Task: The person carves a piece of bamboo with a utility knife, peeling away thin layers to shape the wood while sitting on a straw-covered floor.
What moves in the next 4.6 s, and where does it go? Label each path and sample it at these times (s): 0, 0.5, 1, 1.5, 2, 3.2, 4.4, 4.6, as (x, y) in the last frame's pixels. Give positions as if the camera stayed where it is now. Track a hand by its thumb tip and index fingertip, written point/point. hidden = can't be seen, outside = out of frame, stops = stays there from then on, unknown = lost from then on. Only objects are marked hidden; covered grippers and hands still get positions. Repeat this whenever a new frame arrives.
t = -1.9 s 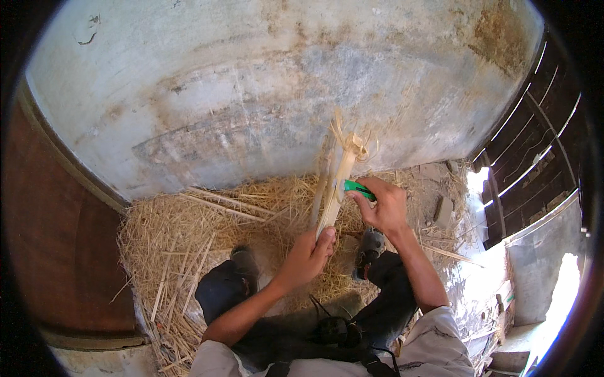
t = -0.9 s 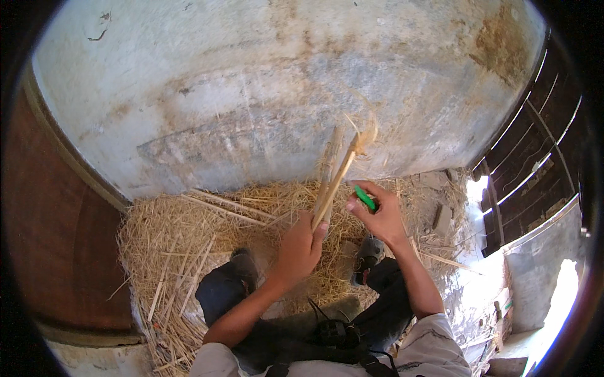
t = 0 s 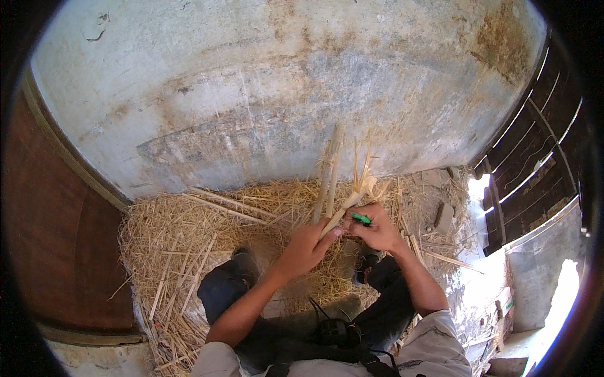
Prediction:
split bamboo piece: (334, 221) (335, 221) (320, 214) (319, 214) (323, 215) (331, 221) (320, 215) (326, 211)
green utility knife: (361, 219) (365, 215) (391, 197) (348, 227) (346, 213) (366, 188) (386, 203) (385, 199)
left hand: (337, 231)/(337, 224) (339, 231)/(341, 238) (328, 219)/(329, 225) (332, 239)/(333, 204) (326, 221)/(331, 231) (334, 232)/(344, 220) (331, 225)/(324, 206) (331, 226)/(325, 211)
right hand: (348, 229)/(343, 225) (351, 225)/(351, 226) (375, 197)/(377, 196) (342, 233)/(348, 219) (338, 220)/(343, 208) (358, 191)/(364, 185) (369, 202)/(373, 199) (371, 196)/(369, 186)

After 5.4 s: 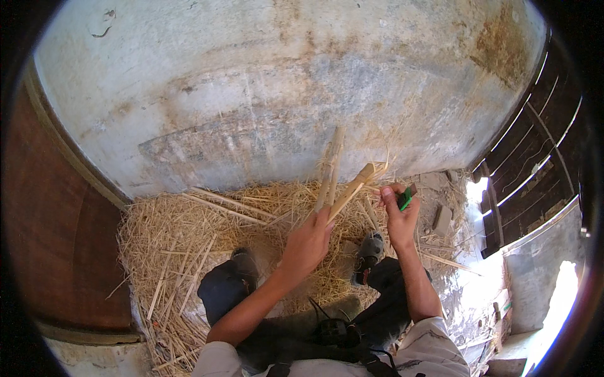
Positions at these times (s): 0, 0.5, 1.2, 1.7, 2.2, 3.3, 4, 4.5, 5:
split bamboo piece: (334, 211) (331, 222) (317, 215) (319, 214) (322, 216) (329, 207) (326, 206) (334, 214) (337, 215)
green utility knife: (405, 199) (376, 194) (354, 217) (342, 223) (355, 208) (346, 221) (346, 218) (379, 188) (384, 183)
left hand: (331, 225)/(327, 209) (327, 234)/(321, 229) (338, 231)/(330, 217) (336, 232)/(327, 210) (335, 228)/(329, 223) (333, 232)/(321, 222) (328, 227)/(316, 224) (337, 235)/(323, 234) (340, 237)/(325, 235)
right hand: (383, 188)/(379, 193) (374, 194)/(374, 188) (346, 223)/(350, 212) (336, 230)/(339, 215) (348, 213)/(352, 201) (343, 225)/(347, 215) (341, 223)/(347, 212) (373, 189)/(379, 182) (377, 185)/(383, 177)

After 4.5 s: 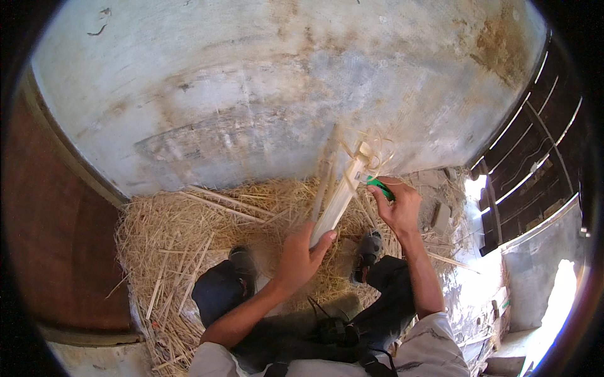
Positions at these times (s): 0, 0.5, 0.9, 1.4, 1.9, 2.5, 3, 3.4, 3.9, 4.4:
split bamboo piece: (333, 213) (336, 213) (333, 214) (334, 213) (326, 206) (321, 199) (320, 200) (335, 219) stops
green utility knife: (379, 186) (384, 181) (379, 184) (376, 186) (357, 209) (339, 226) (340, 220) (378, 185) (382, 180) (382, 180)
left hand: (336, 234)/(322, 233) (340, 236)/(324, 234) (336, 238)/(320, 233) (335, 236)/(326, 228) (332, 231)/(324, 222) (333, 230)/(322, 217) (332, 230)/(319, 220) (344, 247)/(328, 235) (342, 241)/(335, 234) (336, 242)/(328, 231)
right hand: (373, 187)/(379, 179) (377, 183)/(383, 175) (373, 185)/(378, 177) (379, 177)/(369, 188) (352, 215)/(355, 203) (337, 233)/(337, 220) (338, 226)/(339, 214) (371, 187)/(377, 179) (374, 182)/(379, 175) (375, 179)/(375, 180)

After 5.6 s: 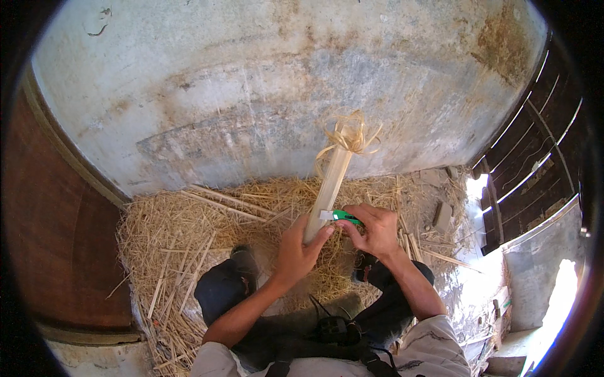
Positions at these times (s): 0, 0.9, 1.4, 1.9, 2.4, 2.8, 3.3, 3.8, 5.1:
split bamboo piece: (324, 204) (337, 220) (327, 207) (332, 214) (333, 214) (326, 204) (325, 204) (335, 219) (324, 208)
green utility knife: (345, 218) (376, 186) (345, 221) (371, 191) (374, 192) (345, 221) (348, 215) (371, 184) (367, 199)
left hand: (330, 228)/(322, 220) (340, 240)/(333, 238) (335, 232)/(327, 222) (336, 237)/(326, 230) (338, 238)/(330, 227) (330, 230)/(326, 225) (328, 229)/(321, 228) (337, 241)/(332, 241) (328, 221)/(328, 211)
right hand: (340, 221)/(345, 211) (379, 180)/(370, 193) (341, 226)/(345, 216) (363, 197)/(368, 189) (369, 194)/(368, 193) (340, 228)/(344, 217) (344, 220)/(348, 210) (372, 185)/(367, 191) (352, 204)/(346, 196)

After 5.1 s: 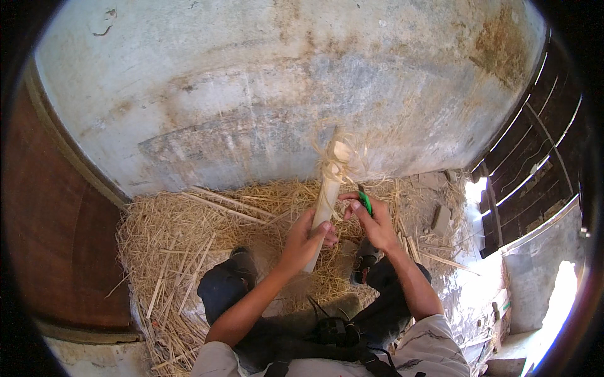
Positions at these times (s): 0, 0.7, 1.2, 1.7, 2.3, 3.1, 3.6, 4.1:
split bamboo piece: (324, 209) (300, 203) (294, 204) (291, 213) (310, 192) (301, 194) (319, 187) (328, 188)
green utility knife: (365, 201) (358, 206) (352, 227) (360, 227) (376, 204) (374, 202) (395, 193) (398, 197)
left hand: (327, 222)/(327, 212) (311, 208)/(311, 202) (292, 198)/(298, 197) (246, 180)/(261, 187) (284, 192)/(292, 186) (235, 183)/(253, 179) (223, 179)/(229, 174) (215, 189)/(207, 176)
right hand: (350, 206)/(345, 198) (347, 212)/(344, 202) (337, 236)/(337, 226) (341, 237)/(343, 230) (357, 212)/(354, 213) (358, 209)/(352, 211) (380, 197)/(375, 198) (374, 203)/(374, 201)

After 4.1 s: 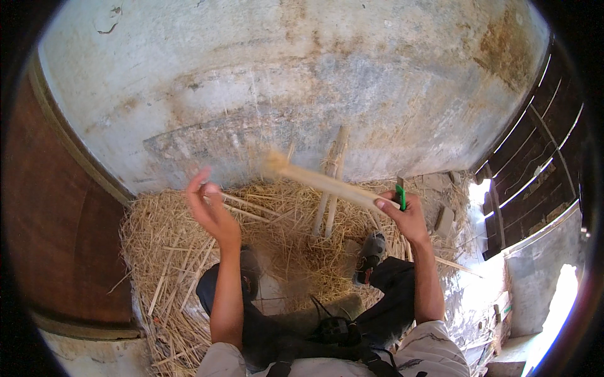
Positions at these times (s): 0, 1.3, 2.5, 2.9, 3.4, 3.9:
split bamboo piece: (332, 187) (342, 236) (339, 192) (336, 192) (337, 193) (345, 200)
green utility knife: (401, 197) (405, 194) (346, 219) (342, 221) (346, 218) (364, 204)
left hand: (219, 186)/(211, 174) (333, 254)/(340, 244) (324, 226)/(336, 226) (333, 239)/(336, 234) (334, 245)/(336, 230) (333, 250)/(339, 221)
right hand: (378, 202)/(377, 201) (385, 195)/(379, 204) (340, 226)/(345, 213) (337, 227)/(344, 214) (340, 224)/(345, 213) (355, 210)/(362, 200)

